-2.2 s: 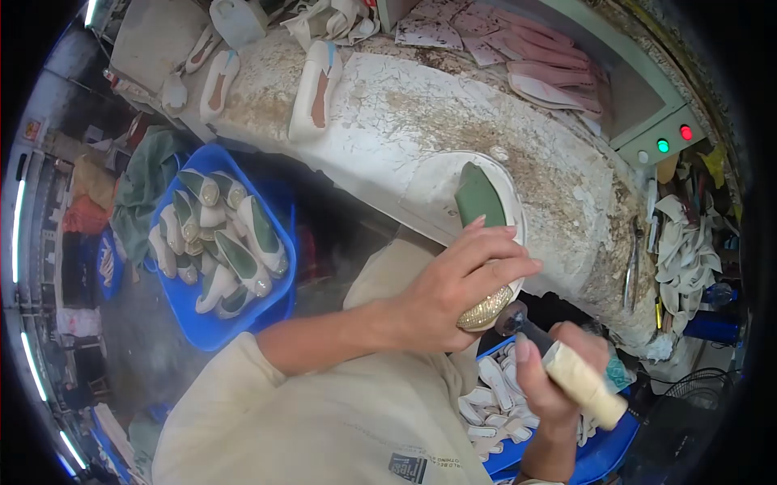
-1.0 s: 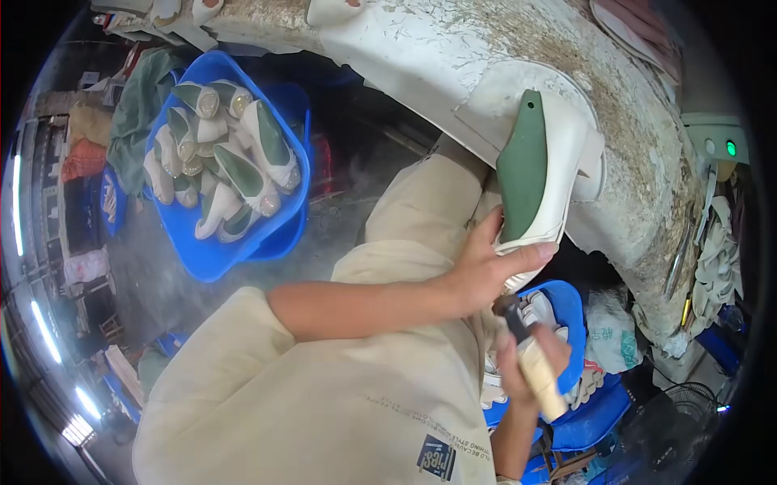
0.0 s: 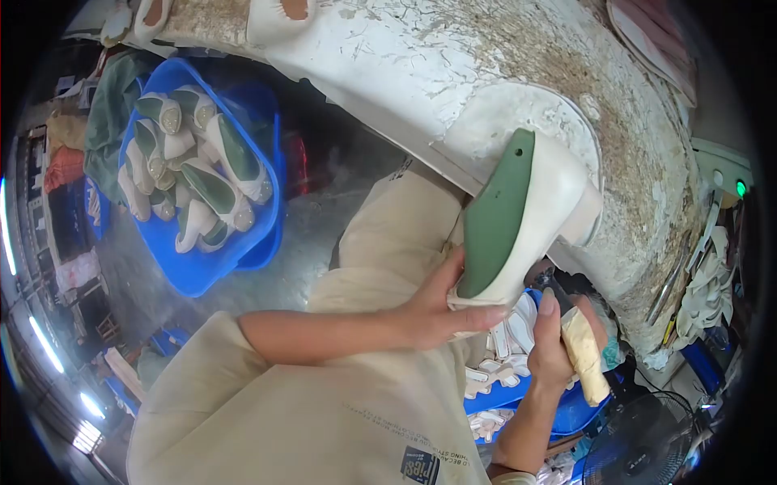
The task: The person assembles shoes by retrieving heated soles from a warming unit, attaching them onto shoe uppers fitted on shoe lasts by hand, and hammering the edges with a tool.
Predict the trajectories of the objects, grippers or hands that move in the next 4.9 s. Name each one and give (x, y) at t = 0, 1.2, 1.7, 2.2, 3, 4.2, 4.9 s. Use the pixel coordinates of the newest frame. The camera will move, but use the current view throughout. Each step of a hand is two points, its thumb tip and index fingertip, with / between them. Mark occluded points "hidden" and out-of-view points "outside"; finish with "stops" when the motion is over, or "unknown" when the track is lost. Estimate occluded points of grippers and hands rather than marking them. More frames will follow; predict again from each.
white gold-toed shoe on green last: (520, 224) (488, 257) (450, 228) (318, 227) (169, 231) stops
hammer with tape-wrapped head: (575, 339) (652, 207) stops
white gold-toed shoe on green last: (279, 22) (279, 22) (279, 22) (279, 22) (279, 22) outside (459, 295)
beige heeled shoe sole: hidden hidden hidden hidden (630, 54) (659, 321) (483, 445)
left hand: (498, 316)/(494, 249) (489, 281)/(518, 214) (468, 318)/(480, 266) (172, 228)/(153, 224) unknown
right hand: (544, 294)/(553, 310) (531, 257)/(545, 235) (479, 338)/(532, 282) (460, 335)/(469, 322) unknown

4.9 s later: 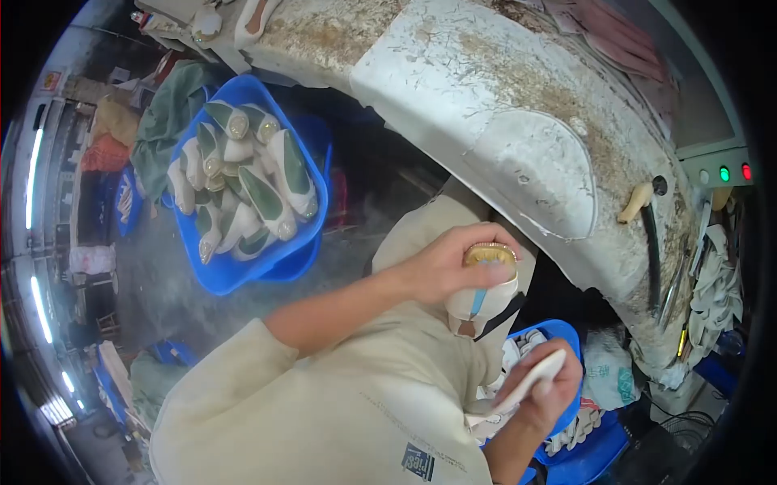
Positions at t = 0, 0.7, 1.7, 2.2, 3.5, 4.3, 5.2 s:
white gold-toed shoe on green last: (483, 289) (504, 305) (495, 306) (480, 298) (438, 276) (507, 268) (507, 266)
beige heeled shoe sole: (520, 390) (502, 323) (498, 308) (492, 304) (443, 289) (527, 263) (520, 249)
left hand: (502, 283)/(520, 250) (487, 263)/(538, 262) (504, 274)/(524, 259) (497, 266)/(511, 257) (455, 263)/(453, 235) (486, 320)/(496, 246) (525, 244)/(520, 206)
right hand: (535, 378)/(530, 357) (527, 291)/(516, 302) (503, 311)/(527, 295) (491, 292)/(513, 266) (457, 315)/(480, 300) (534, 260)/(578, 225) (519, 260)/(578, 227)

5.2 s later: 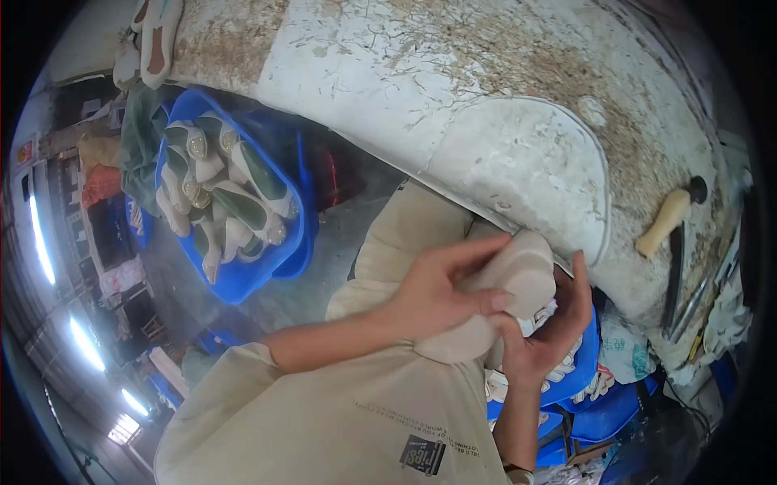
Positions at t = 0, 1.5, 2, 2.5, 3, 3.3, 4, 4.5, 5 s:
hammer with tape-wrapped head: (674, 221) (674, 221) (675, 251) (553, 313) (567, 305) (475, 368) (518, 391) (575, 332) (623, 295)
white gold-toed shoe on green last: (486, 301) (454, 344) (485, 278) (485, 270) (472, 288) (467, 298) (481, 306) (513, 268) (507, 284)
beige heeled shoe sole: (492, 303) (478, 362) (500, 276) (504, 271) (489, 297) (484, 314) (495, 323) (529, 276) hidden
left hand: (497, 301)/(502, 230) (462, 381)/(501, 264) (470, 316)/(489, 232) (485, 302)/(492, 223) (500, 299)/(489, 228) (498, 290)/(487, 231) (514, 319)/(496, 234) (518, 297)/(511, 229) (524, 323)/(525, 248)
right hand: (488, 319)/(576, 273) (444, 429)/(463, 416) (668, 265)/(688, 244) (517, 301)/(538, 305) (529, 282)/(535, 303) (456, 347)/(467, 364) (493, 369)/(503, 378) (545, 301)/(557, 316) (613, 269)/(595, 308)

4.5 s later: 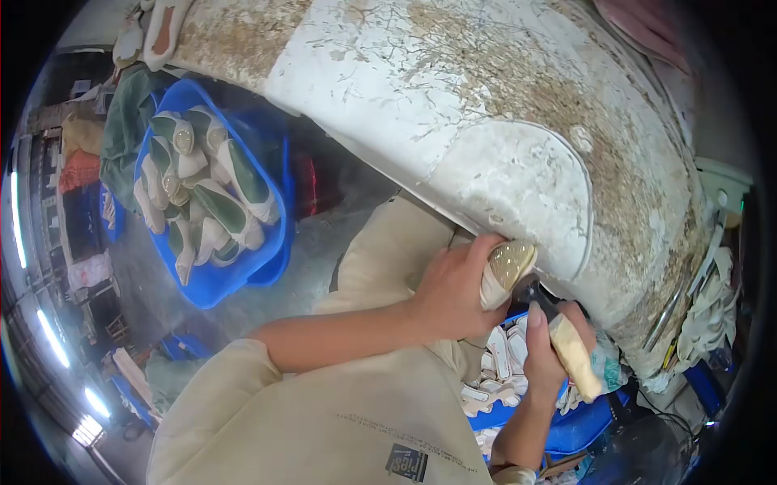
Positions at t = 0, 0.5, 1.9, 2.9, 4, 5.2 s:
hammer with tape-wrapped head: (561, 336) (606, 315) (570, 460) (464, 429) (546, 376) (643, 232)
white gold-toed shoe on green last: (500, 279) (497, 292) (491, 360) (501, 278) (498, 263) (486, 274)
beige heeled shoe sole: (515, 286) hidden (522, 385) (538, 291) (535, 266) (496, 255)
left hand: (504, 306)/(500, 242) (512, 329)/(516, 259) (480, 407)/(515, 406) (485, 345)/(493, 300) (468, 338)/(484, 300) (477, 316)/(502, 254)
right hand: (534, 307)/(543, 322) (596, 277)/(580, 312) (546, 422)/(556, 432) (441, 410)/(465, 416) (521, 339)/(533, 349) (506, 299)/(529, 273)

